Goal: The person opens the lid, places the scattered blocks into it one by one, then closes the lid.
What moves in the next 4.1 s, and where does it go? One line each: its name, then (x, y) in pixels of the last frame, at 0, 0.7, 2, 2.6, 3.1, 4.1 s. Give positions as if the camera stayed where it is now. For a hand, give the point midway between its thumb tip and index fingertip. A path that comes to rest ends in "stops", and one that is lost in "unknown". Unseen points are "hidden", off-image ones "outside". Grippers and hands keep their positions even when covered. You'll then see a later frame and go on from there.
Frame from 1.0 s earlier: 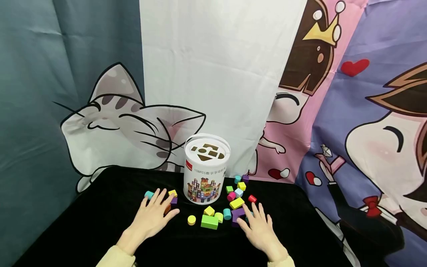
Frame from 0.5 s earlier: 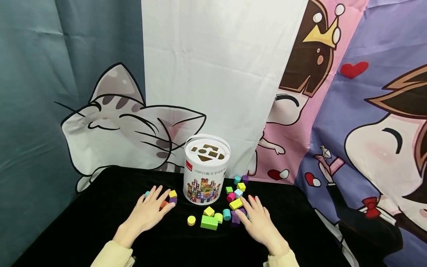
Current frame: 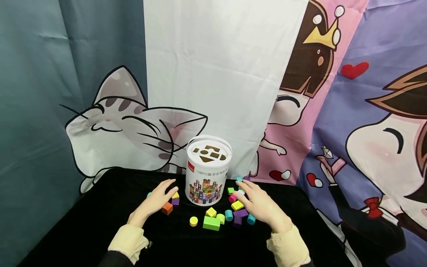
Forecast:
left hand: (175, 184) (180, 166) (192, 163) (193, 163) (192, 162) (191, 157)
right hand: (234, 188) (210, 152) (206, 141) (212, 143) (214, 139) (209, 129)

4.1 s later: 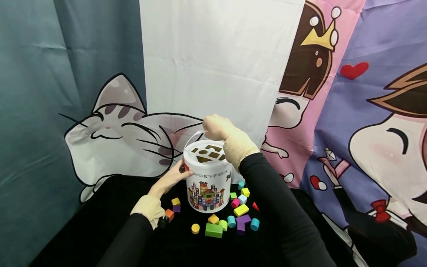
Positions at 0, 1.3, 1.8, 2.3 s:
white toy block bucket: (208, 186) (155, 210) (134, 222) (129, 224)
white shape-sorter lid: (207, 153) (153, 171) (130, 181) (126, 185)
left hand: (191, 162) (131, 178) unknown
right hand: (208, 134) (153, 145) (127, 154) (120, 161)

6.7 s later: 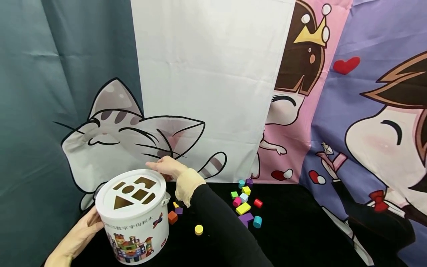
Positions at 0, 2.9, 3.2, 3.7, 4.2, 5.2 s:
white shape-sorter lid: (131, 193) (255, 171) (273, 180) (286, 177) (299, 196) (300, 202)
right hand: (147, 170) (254, 157) (273, 169) (292, 185) (294, 204) (295, 213)

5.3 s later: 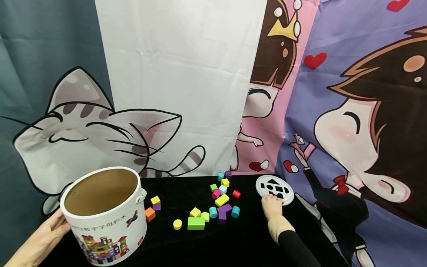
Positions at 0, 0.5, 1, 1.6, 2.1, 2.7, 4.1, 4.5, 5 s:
teal cylinder block: (236, 212) (236, 212) (236, 212) (236, 212) (235, 213) (237, 212) (215, 199) (199, 201) (156, 200)
right hand: (270, 201) (268, 202) (254, 193) (232, 202) (233, 208) (237, 215) (211, 203) (194, 206) (149, 205)

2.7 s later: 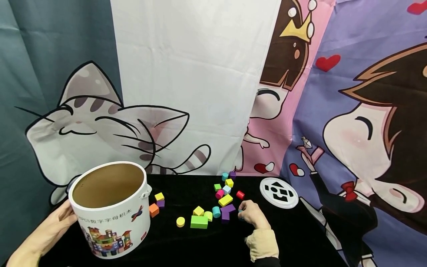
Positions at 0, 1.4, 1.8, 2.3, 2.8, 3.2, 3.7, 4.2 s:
teal cylinder block: (240, 213) (219, 199) (204, 200) (162, 196) (111, 180) (105, 186) (106, 191) hidden
right hand: (240, 216) (215, 203) (199, 204) (155, 201) (104, 183) (98, 189) (99, 196) (94, 186)

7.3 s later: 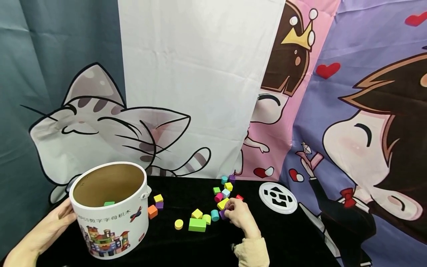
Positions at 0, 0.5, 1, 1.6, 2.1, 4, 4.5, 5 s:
purple block: (223, 214) (210, 205) (178, 205) (126, 187) (106, 179) hidden hidden hidden
right hand: (225, 214) (209, 205) (175, 208) (121, 189) (100, 184) (122, 182) (192, 192) (227, 200)

